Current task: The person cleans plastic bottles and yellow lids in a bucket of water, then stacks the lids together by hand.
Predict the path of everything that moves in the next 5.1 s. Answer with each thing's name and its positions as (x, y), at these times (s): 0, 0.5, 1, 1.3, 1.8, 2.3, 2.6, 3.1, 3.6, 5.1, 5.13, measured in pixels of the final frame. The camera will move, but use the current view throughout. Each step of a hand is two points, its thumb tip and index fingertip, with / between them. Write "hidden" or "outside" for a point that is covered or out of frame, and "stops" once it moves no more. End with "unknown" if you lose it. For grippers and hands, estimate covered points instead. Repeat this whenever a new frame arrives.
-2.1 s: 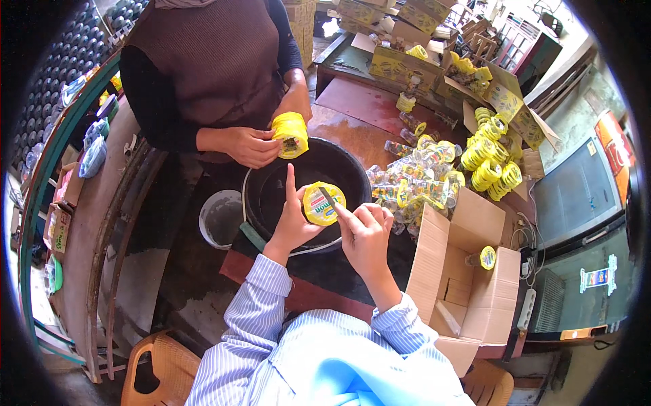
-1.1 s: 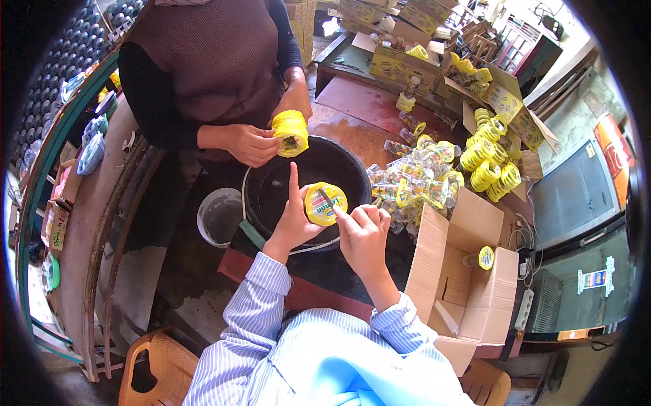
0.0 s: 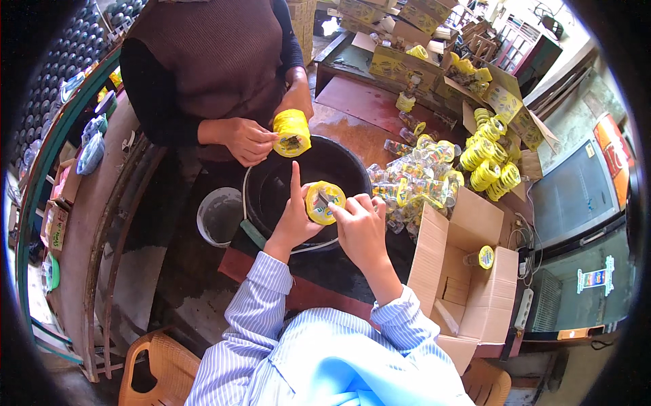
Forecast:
clear plastic cup with yellow lid: (323, 203) (320, 200) (316, 196) (309, 200) (297, 198) (301, 189) (302, 171) (309, 142) (287, 184) (297, 208) (297, 202)
flat metal cutter blade: (327, 201) (333, 211) (423, 246) (450, 283) (446, 278) (443, 275) stops
left hand: (332, 214)/(294, 159) (332, 210)/(288, 157) (327, 204)/(288, 155) (313, 204)/(302, 159) (309, 197)/(321, 179) (323, 201)/(333, 190) (323, 192)/(327, 186) (279, 155)/(308, 147) (301, 186)/(300, 179) (291, 221)/(293, 196) (290, 221)/(290, 196)
right hand: (341, 216)/(334, 204) (353, 226)/(343, 214) (422, 261)/(426, 253) (447, 289)/(451, 285) (444, 284)/(448, 281) (442, 282)/(445, 279) stops

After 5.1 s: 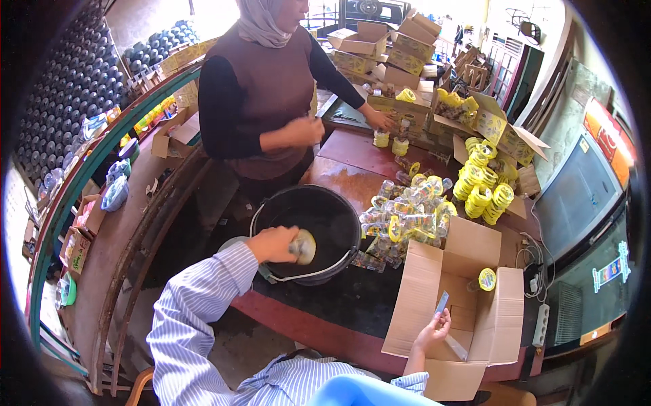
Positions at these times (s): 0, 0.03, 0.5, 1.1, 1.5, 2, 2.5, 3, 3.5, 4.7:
clear plastic cup with yellow lid: (297, 247) (297, 241) (287, 248) (288, 255) (307, 214) (297, 228) (404, 188) hidden hidden hidden
clear plastic cup with yellow lid: (483, 280) (483, 280) (483, 280) (483, 280) (483, 280) (483, 280) (483, 280) (483, 280) (484, 283) (294, 228)
flat metal cutter blade: (441, 304) (442, 304) (442, 303) (444, 305) (445, 305) (442, 305) (436, 310) (456, 332) (477, 348) (414, 270)
left hand: (293, 258)/(294, 237) (291, 258)/(292, 237) (286, 260)/(279, 236) (281, 263)/(284, 241) (297, 231)/(307, 206) (298, 242)/(294, 219) (418, 204)/(412, 181) (467, 246)/(475, 219) (479, 292)/(485, 268) (311, 236)/(265, 200)
right hand: (440, 310)/(445, 307) (440, 310)/(445, 307) (440, 311)/(444, 307) (442, 311)/(447, 308) (443, 311)/(447, 309) (439, 312)/(444, 309) (433, 317)/(439, 314) (453, 341)/(455, 340) (473, 358)/(478, 354) (414, 284)/(420, 275)

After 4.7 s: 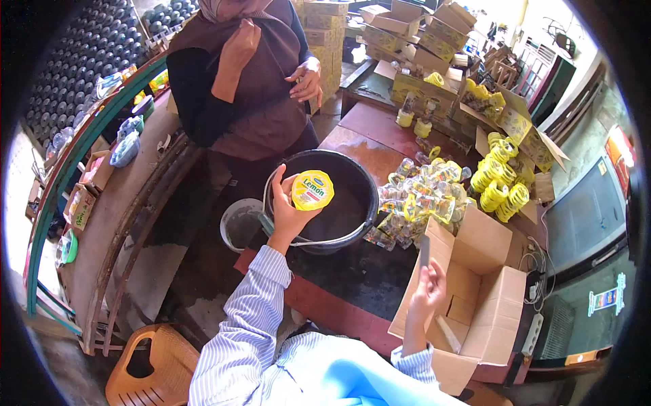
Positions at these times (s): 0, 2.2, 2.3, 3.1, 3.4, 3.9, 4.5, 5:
clear plastic cup with yellow lid: (310, 192) (320, 203) stops
flat metal cutter blade: (424, 253) (326, 204) (326, 205) (332, 193) (331, 194) (335, 200) (322, 200) (325, 205)
left hand: (326, 203)/(283, 161) (332, 218)/(292, 169) (333, 218)/(293, 169) (333, 218)/(296, 170) (336, 218)/(294, 170) (336, 214)/(288, 171) stops
right hand: (422, 267)/(430, 259) (343, 219)/(336, 211) (343, 219)/(337, 211) (343, 198)/(341, 187) (340, 203)/(339, 191) (344, 209)/(344, 196) (334, 212)/(330, 203) (336, 217)/(330, 207)

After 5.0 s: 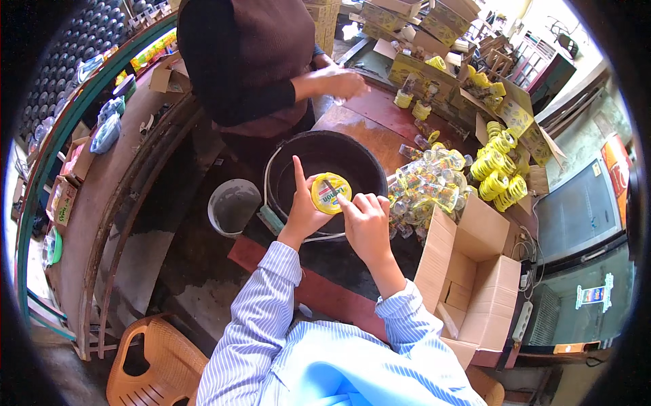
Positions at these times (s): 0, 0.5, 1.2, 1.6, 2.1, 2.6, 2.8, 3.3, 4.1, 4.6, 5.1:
clear plastic cup with yellow lid: (330, 194) (330, 194) (325, 193) (329, 193) (309, 176) (308, 151) (316, 141) (313, 151) (313, 165) (321, 181) (320, 177)
flat metal cutter blade: (335, 193) (334, 193) (354, 216) (452, 265) (451, 265) (448, 264) (448, 264) (447, 263) (361, 292) (360, 299) (386, 332)
left hand: (344, 202)/(292, 154) (342, 201)/(292, 154) (338, 201)/(291, 154) (333, 198)/(309, 148) (323, 181)/(363, 150) (329, 163)/(375, 147) (334, 161)/(384, 147) (331, 161)/(357, 139) (314, 177)/(329, 169) (340, 181)/(315, 168) (324, 189)/(316, 158)
right hand: (347, 207)/(340, 196) (346, 207)/(340, 197) (375, 230)/(367, 220) (448, 272)/(453, 269) (447, 274)/(453, 270) (444, 273)/(451, 269) (444, 272)/(450, 268) (443, 272)/(449, 267) (363, 297)/(367, 290) (361, 305)/(369, 298) (385, 335)/(391, 333)

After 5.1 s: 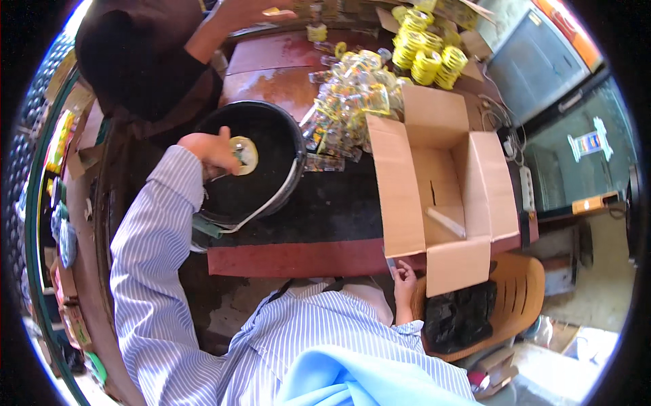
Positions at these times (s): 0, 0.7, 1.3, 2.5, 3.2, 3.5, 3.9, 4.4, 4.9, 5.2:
clear plastic cup with yellow lid: (232, 158) (210, 152) (207, 160) (238, 161) (240, 160) (241, 160) (240, 166) (216, 181) (190, 182) (192, 187)
flat metal cutter blade: (391, 264) (449, 256) (484, 249) hidden (484, 250) stops
open cardboard box: (440, 185) (440, 185) (440, 185) (440, 185) (446, 178) (445, 179) (496, 169) (551, 43) outside outside
left hand: (239, 168)/(221, 142) (207, 161)/(203, 138) (208, 175)/(199, 155) (229, 148)/(230, 152) (224, 157)/(232, 149) (226, 158)/(235, 147) (227, 163)/(233, 154) (204, 185)/(204, 173) (203, 191)/(195, 186) (204, 182)/(193, 181)
right hand: (392, 266)/(398, 260) (473, 281)/(474, 280) (485, 248)/(485, 247) (451, 266)/(463, 258) (448, 243)/(444, 222) (445, 245)/(439, 236) (490, 247)/(488, 238) (559, 90)/(562, 69) outside outside

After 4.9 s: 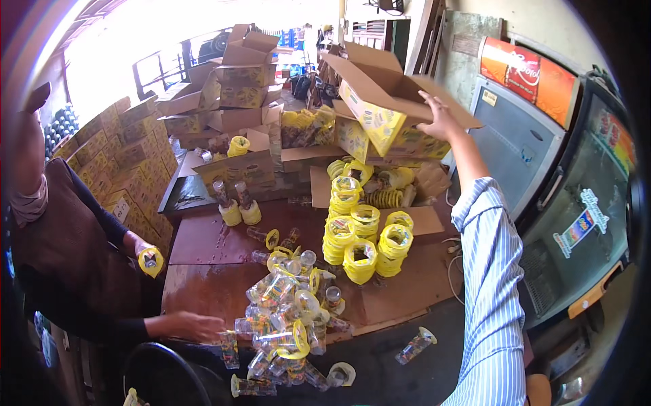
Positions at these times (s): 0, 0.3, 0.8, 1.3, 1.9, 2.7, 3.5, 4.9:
clear plastic cup with yellow lid: (133, 399) (137, 401) (142, 404) outside (142, 400) outside outside outside
open cardboard box: (397, 105) (378, 101) (378, 102) (418, 178) stops
clear plastic cup with yellow lid: (416, 346) (416, 346) (416, 346) (416, 346) (399, 331) outside outside outside
clear plastic cup with yellow lid: (341, 376) (341, 376) (341, 376) (341, 376) (341, 376) (341, 376) (341, 376) outside
left hand: outside/(139, 398) outside/(137, 396) outside/(134, 398) outside/(129, 394) (136, 403)/(143, 384) outside outside outside
right hand: (424, 118)/(423, 86) (395, 113)/(413, 82) (381, 137)/(394, 110) (425, 286)/(444, 269) (403, 322)/(424, 310) outside outside/(291, 394) outside

